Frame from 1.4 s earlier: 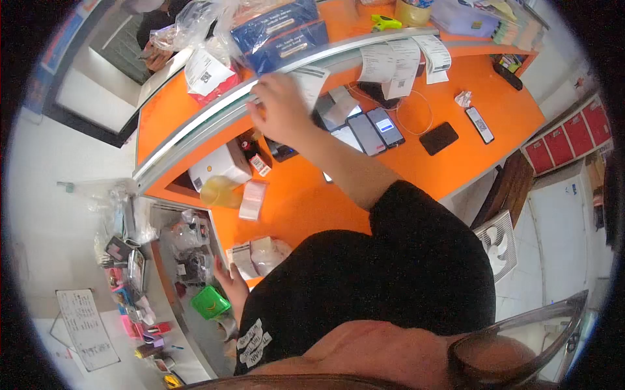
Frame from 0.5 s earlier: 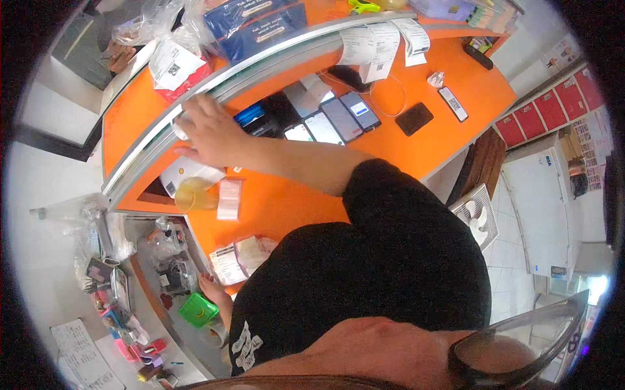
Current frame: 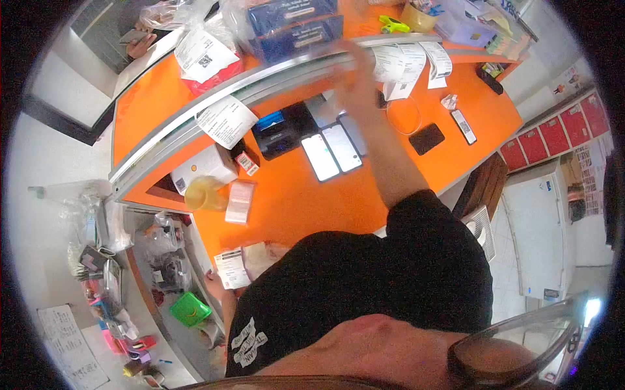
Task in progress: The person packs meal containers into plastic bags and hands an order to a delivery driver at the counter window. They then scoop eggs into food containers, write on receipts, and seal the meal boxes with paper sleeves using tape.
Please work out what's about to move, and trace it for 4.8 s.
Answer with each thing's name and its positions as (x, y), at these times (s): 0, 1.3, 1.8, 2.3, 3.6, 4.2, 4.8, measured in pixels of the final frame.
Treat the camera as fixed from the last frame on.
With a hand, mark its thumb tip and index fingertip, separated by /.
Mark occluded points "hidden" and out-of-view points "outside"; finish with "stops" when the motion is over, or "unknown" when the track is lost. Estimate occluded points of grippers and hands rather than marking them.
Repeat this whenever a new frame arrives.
white printed order receipt: (387, 63) (305, 87) (294, 90) (266, 100) (280, 95) stops
plastic bag with blue and orange meal boxes: (293, 26) (293, 26) (293, 26) (293, 26) (293, 26) (293, 26) (262, 22)
right hand: (325, 71)/(332, 48) (322, 84)/(318, 74) (310, 87)/(305, 76) (267, 107)/(263, 85) (210, 132)/(208, 112) (212, 142)/(202, 114) (230, 30)/(228, 4)

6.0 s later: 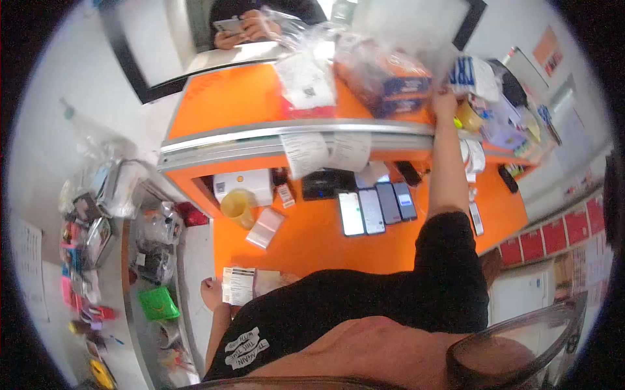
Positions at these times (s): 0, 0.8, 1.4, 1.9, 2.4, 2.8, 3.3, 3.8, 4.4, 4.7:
plastic bag with red box and long receipt: (306, 83) (306, 83) (306, 83) (307, 77) (310, 78) (317, 87) (323, 73) stops
small bagged order with short receipt: (252, 285) (252, 285) (252, 285) (252, 285) (252, 285) (252, 285) (250, 284) (244, 280) (241, 82) (243, 79)
right hand: (432, 83)/(442, 85) (435, 82)/(441, 82) (323, 53)/(334, 45) (326, 56)/(315, 52) (321, 77)/(310, 66) (325, 65)/(330, 59) (271, 287)/(255, 279) (242, 265)/(235, 263) (240, 50)/(244, 50) (236, 59)/(242, 55)

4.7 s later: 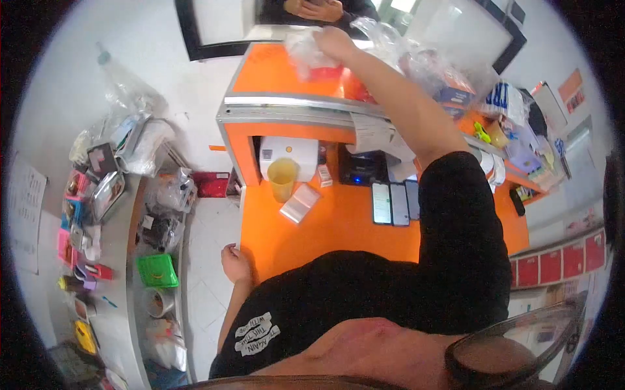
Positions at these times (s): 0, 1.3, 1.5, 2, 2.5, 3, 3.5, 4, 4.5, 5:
open meal box with rice and brown chicken strips: hidden hidden outside outside outside outside outside outside (117, 342) (108, 319)
open meal box with rice and golden fried pieces: hidden hidden hidden outside outside outside outside outside outside (125, 347)

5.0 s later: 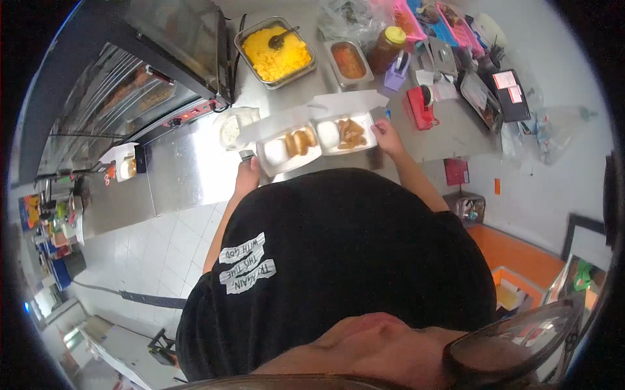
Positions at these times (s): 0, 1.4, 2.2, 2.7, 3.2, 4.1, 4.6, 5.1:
plastic bag with blue and orange meal boxes: hidden (509, 372) (509, 372) (509, 372) (509, 372) (507, 386) outside outside
open meal box with rice and brown chicken strips: (345, 134) (326, 148) stops
open meal box with rice and golden fried pieces: (289, 147) (268, 162) stops
white order receipt with black stripe: hidden (436, 341) (450, 240) (459, 280) (460, 278) (455, 271) stops
left hand: (252, 160)/(252, 164) (430, 354)/(437, 330) (434, 257)/(442, 242) (452, 290)/(459, 276) (452, 288)/(458, 276) (447, 280)/(458, 268) stops
right hand: (374, 127)/(375, 124) (397, 342)/(390, 341) (425, 363)/(423, 364) (429, 361)/(427, 362) (519, 373)/(521, 376) (510, 380)/(514, 382) (503, 386)/(506, 387) (502, 387)/(505, 388)

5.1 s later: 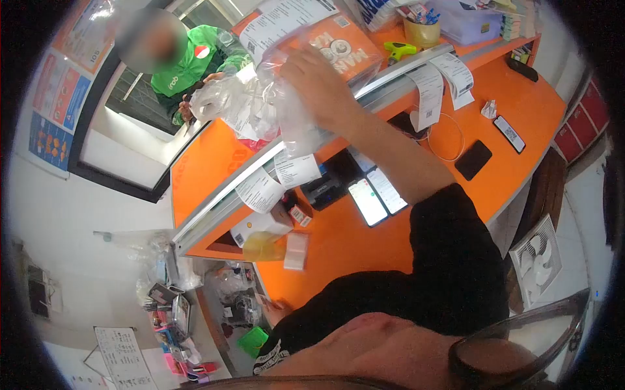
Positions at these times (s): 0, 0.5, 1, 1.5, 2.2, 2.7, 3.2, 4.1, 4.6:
plastic bag with blue and orange meal boxes: (320, 47) (319, 57) (323, 56) (318, 54) (223, 80) (149, 139) (180, 159) (177, 201) hidden
white order receipt with black stripe: (262, 299) (263, 299) (262, 300) (261, 300) (256, 303) (263, 306) (262, 306) outside outside
left hand: (277, 300)/(264, 297) (278, 300)/(265, 298) (279, 301)/(264, 297) (279, 302)/(264, 298) (270, 306)/(258, 302) (273, 306)/(260, 304) (273, 307)/(261, 304) outside outside
right hand: (291, 87)/(286, 76) (293, 82)/(281, 71) (296, 81)/(285, 69) (290, 79)/(282, 70) outside (122, 74)/(128, 62) (142, 155)/(149, 145) (234, 156)/(235, 135) (215, 382)/(213, 374)

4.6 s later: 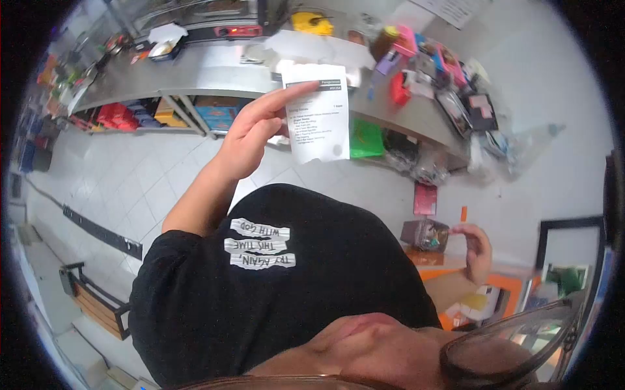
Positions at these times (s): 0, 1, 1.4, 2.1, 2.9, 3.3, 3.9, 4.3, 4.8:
white order receipt with black stripe: (317, 113) (318, 61) (318, 55) (321, 53) (322, 50) (323, 50) (320, 56) stops
black serving spoon: (316, 20) (335, 16) (330, 6) (332, 12) (354, 13) (361, 28) (340, 3) (326, 6) (328, 11)
left hand: (276, 124)/(310, 86) (309, 23)/(306, 24) (317, 49)/(316, 52) (322, 46)/(319, 51) stops
right hand: (468, 254)/(463, 229) (339, 20)/(343, 19) (335, 18)/(336, 18) (338, 26)/(339, 29) (379, 79)/(378, 86) (374, 88)/(377, 90) (344, 24)/(345, 26) (331, 27)/(332, 29) (339, 28)/(339, 32)

